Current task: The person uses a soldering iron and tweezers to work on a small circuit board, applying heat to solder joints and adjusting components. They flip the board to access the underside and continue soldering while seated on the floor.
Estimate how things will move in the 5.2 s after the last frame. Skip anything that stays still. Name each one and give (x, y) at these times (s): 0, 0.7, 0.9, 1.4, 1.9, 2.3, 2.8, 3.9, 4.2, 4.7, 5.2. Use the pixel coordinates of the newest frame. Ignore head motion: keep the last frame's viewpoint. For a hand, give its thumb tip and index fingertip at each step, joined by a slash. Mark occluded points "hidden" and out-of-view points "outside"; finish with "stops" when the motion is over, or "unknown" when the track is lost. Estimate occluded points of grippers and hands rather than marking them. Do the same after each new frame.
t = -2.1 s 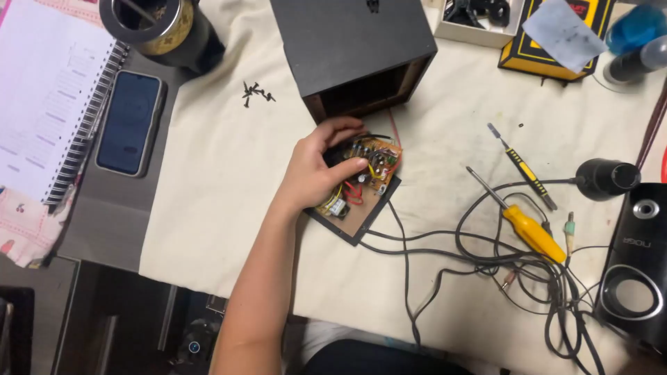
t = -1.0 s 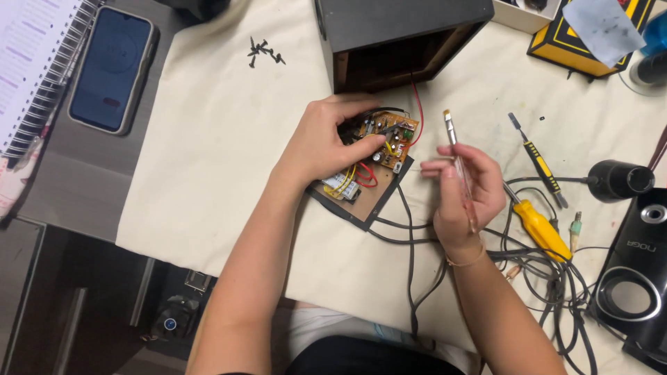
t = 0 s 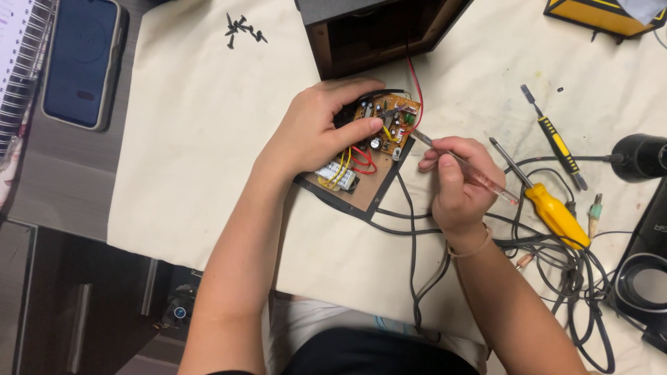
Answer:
small brush with clear pink handle: (463, 165) (460, 169) (457, 170) (440, 179) (449, 162) (439, 167) (456, 169) (462, 164) (475, 157) (470, 153) (457, 150)
right hand: (444, 151)/(435, 146) (437, 157)/(422, 156) (434, 158)/(420, 155) (422, 161)/(407, 158) (428, 148)/(414, 151) (420, 152)/(409, 154) (436, 154)/(420, 159) (446, 146)/(431, 143) (458, 141)/(439, 139) (458, 138)/(440, 131) (444, 131)/(426, 126)

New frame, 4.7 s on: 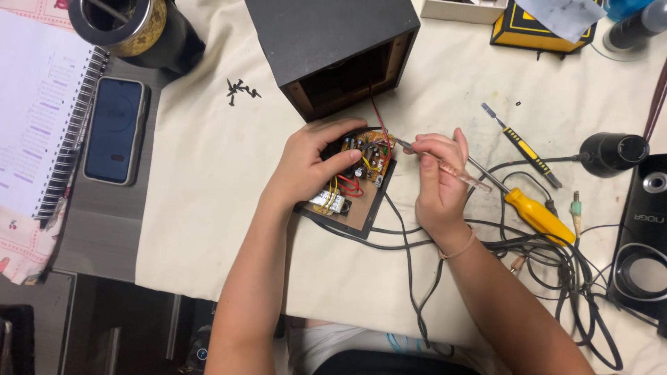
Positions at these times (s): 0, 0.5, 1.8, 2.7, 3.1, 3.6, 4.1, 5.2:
small brush with clear pink handle: (442, 165) (430, 164) (455, 165) (415, 214) (403, 205) stops
right hand: (429, 153)/(415, 149) (416, 149)/(402, 146) (450, 155)/(425, 158) (396, 201)/(385, 193) (390, 190)/(378, 182) (391, 180)/(380, 177) (389, 193)/(376, 185) (383, 191)/(377, 188)

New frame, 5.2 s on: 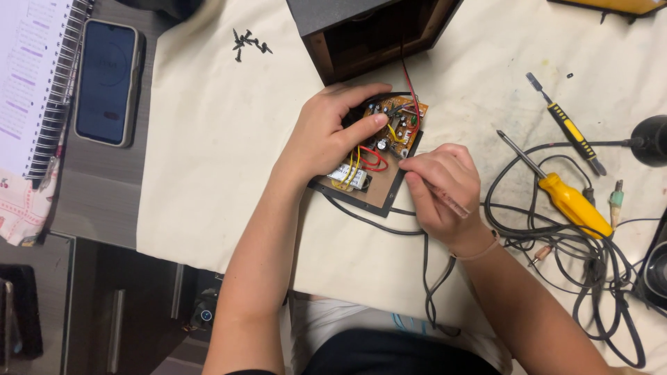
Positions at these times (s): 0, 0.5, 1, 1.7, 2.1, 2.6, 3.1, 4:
small brush with clear pink handle: (429, 183) (411, 193) (431, 188) (411, 187) (396, 183) (385, 182) (376, 176) (383, 184)
right hand: (407, 171)/(399, 166) (394, 179)/(386, 174) (413, 173)/(403, 171) (397, 173)/(391, 171) (376, 211)/(371, 166) (362, 246)/(370, 156) (343, 231)/(366, 167) (382, 240)/(380, 175)

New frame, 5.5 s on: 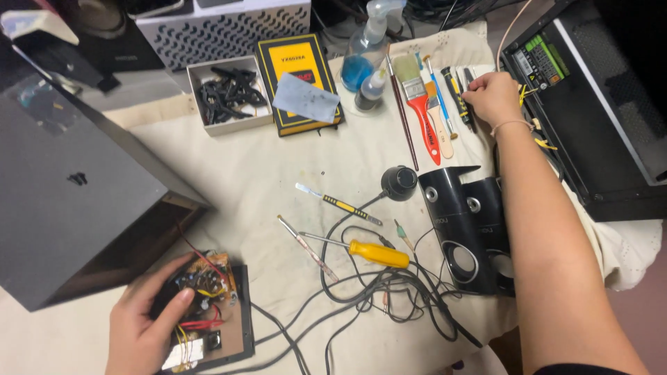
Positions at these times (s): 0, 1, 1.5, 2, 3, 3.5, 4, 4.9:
black tweezers: (471, 92) (226, 280) (234, 304) (232, 301) (190, 361) (198, 356) (187, 362) (194, 357)
circuit board on speaker back panel: (206, 312) (203, 321) stops
right hand: (464, 93)/(472, 95) (250, 235)/(237, 217) (261, 254)/(254, 250) (286, 246)/(274, 243) (239, 300)/(240, 289) (236, 297)/(237, 293) (232, 300)/(230, 297) (229, 298)/(230, 299)

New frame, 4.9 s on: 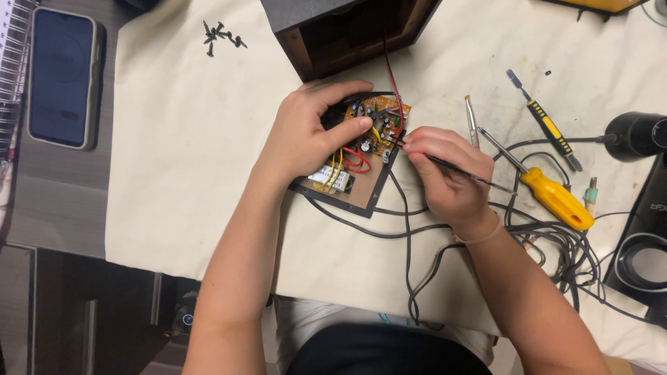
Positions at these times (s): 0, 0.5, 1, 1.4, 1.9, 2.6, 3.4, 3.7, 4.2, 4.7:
black tweezers: (453, 168) (451, 172) (445, 175) (444, 167) (442, 171) (437, 173) (442, 171) (441, 171) (465, 175) (543, 160)
left hand: (370, 123)/(372, 90) (369, 122)/(371, 90) (371, 123)/(371, 88) (370, 124)/(370, 89) (370, 123)/(370, 89) (370, 124)/(370, 88) (370, 127)/(370, 91) (372, 128)/(373, 89) (362, 117)/(371, 84) (342, 106)/(360, 87)
right hand: (409, 147)/(405, 149) (405, 150)/(402, 150) (408, 149)/(409, 141) (408, 143)/(407, 140) (405, 145)/(403, 145) (401, 147)/(402, 140) (409, 142)/(407, 139) (409, 142)/(407, 140) (436, 154)/(435, 141) (502, 138)/(493, 129)

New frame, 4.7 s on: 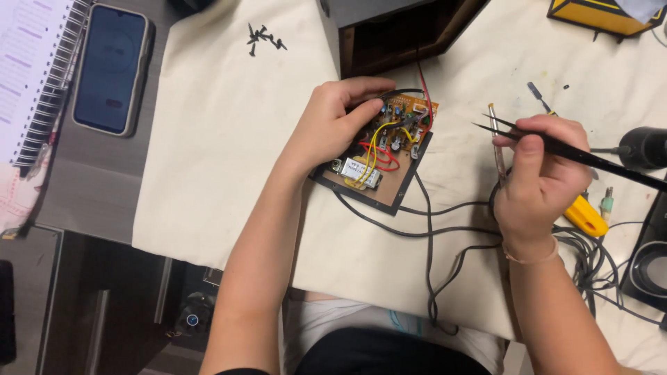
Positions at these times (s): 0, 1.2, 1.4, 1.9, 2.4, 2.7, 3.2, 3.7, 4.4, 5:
small brush with clear pink handle: (499, 158) (505, 160) (526, 143) (456, 90) (437, 85) (444, 83) (482, 81) (461, 91) (416, 88) (418, 75)
black tweezers: (571, 152) (445, 188) stops
circuit board on speaker back panel: (384, 154) (374, 152) (375, 152) (374, 151) (374, 152) (375, 151) (378, 152) (377, 152) (370, 155) (371, 155)
left hand: (378, 101)/(394, 86) (366, 94)/(379, 73) (360, 97)/(375, 96) (369, 104)/(386, 91) (375, 107)/(386, 86) (372, 104)/(387, 91) (373, 105)/(387, 92) (374, 106)/(388, 93) (369, 104)/(391, 91) (369, 103)/(391, 92)
right hand: (531, 133)/(521, 126) (503, 171)/(519, 155) (523, 165)/(514, 142) (450, 86)/(437, 81) (428, 80)/(438, 78) (440, 80)/(450, 76) (471, 74)/(481, 73) (448, 83)/(457, 85) (398, 87)/(404, 87) (411, 64)/(417, 58)

